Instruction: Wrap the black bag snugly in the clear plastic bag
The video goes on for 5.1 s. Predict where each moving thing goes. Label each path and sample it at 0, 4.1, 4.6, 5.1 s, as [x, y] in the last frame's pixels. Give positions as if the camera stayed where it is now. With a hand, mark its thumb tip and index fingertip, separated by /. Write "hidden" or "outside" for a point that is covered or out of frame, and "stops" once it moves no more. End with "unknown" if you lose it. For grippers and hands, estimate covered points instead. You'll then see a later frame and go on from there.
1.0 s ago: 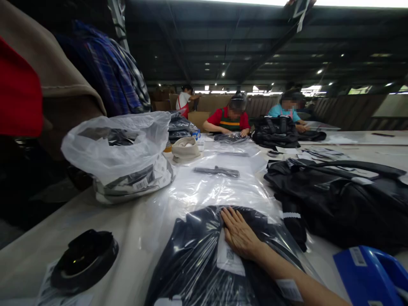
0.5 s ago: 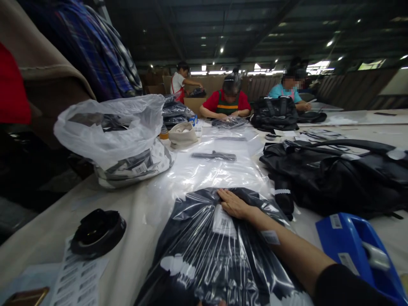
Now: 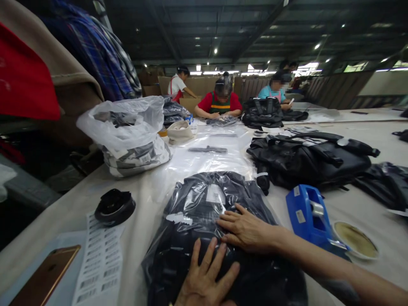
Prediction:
black backpack: [220, 242] hidden [221, 262] [217, 257]
clear plastic bag: [218, 241] hidden [220, 271] [215, 267]

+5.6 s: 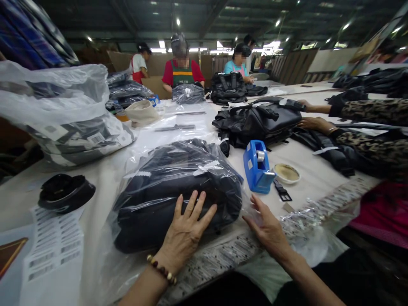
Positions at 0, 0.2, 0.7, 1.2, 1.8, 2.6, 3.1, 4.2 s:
black backpack: [178, 196] [178, 189] [175, 179] [179, 179] [181, 184] [182, 176] [179, 182] [178, 181]
clear plastic bag: [177, 202] [178, 196] [174, 188] [179, 188] [185, 195] [183, 190] [182, 195] [178, 192]
left hand: [201, 221]/[216, 208] [197, 211]/[213, 200] [192, 194]/[204, 185] [196, 200]/[207, 191] [193, 229]/[196, 227] [185, 237]/[184, 239] [171, 252]/[179, 256] [120, 246]/[133, 241]
right hand: [247, 216]/[251, 196] [249, 209]/[254, 199] [237, 206]/[237, 198] [245, 214]/[240, 201] [214, 217]/[201, 207] [199, 192]/[193, 190] [207, 206]/[197, 200] [236, 215]/[227, 212]

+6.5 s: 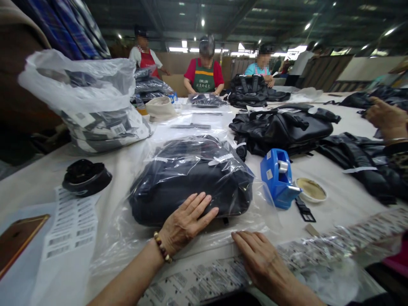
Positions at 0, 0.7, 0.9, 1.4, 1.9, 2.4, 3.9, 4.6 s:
clear plastic bag: [191, 194] [189, 192] [193, 194] [191, 187] [192, 184] [192, 183] [194, 175] [192, 178]
left hand: [205, 217]/[219, 211] [203, 217]/[218, 211] [204, 217]/[218, 211] [202, 221]/[218, 210] [209, 216]/[214, 216] [219, 208]/[213, 214] [208, 205]/[226, 207] [207, 205]/[226, 207]
right hand: [251, 253]/[233, 238] [248, 246]/[238, 249] [248, 246]/[239, 247] [236, 214]/[236, 219] [243, 215]/[240, 214] [244, 206]/[247, 210] [289, 176]/[290, 185] [300, 206]/[291, 213]

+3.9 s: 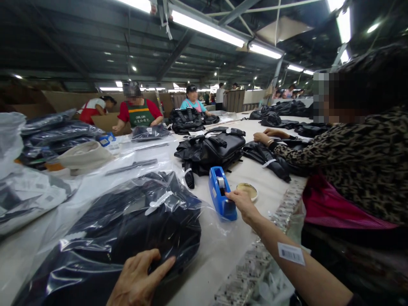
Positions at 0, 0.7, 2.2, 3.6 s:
black backpack: [121, 242] [119, 248] [115, 255] [123, 247]
clear plastic bag: [121, 241] [119, 247] [112, 259] [124, 250]
piece of clear tape: hidden [236, 222] [176, 251] hidden
left hand: [147, 271]/[171, 260] [147, 272]/[171, 259] [155, 270]/[168, 256] outside/[118, 300]
right hand: [224, 192]/[227, 199] [235, 218]/[234, 226] [186, 244]/[186, 251] [181, 279]/[169, 265]

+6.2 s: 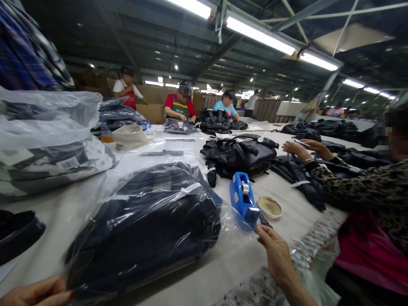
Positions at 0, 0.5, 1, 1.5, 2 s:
black backpack: hidden [160, 225] [143, 233] [136, 235] [137, 242]
clear plastic bag: hidden [161, 226] [143, 233] [136, 235] [137, 242]
piece of clear tape: [257, 224] [215, 239] [161, 258] [88, 284] hidden

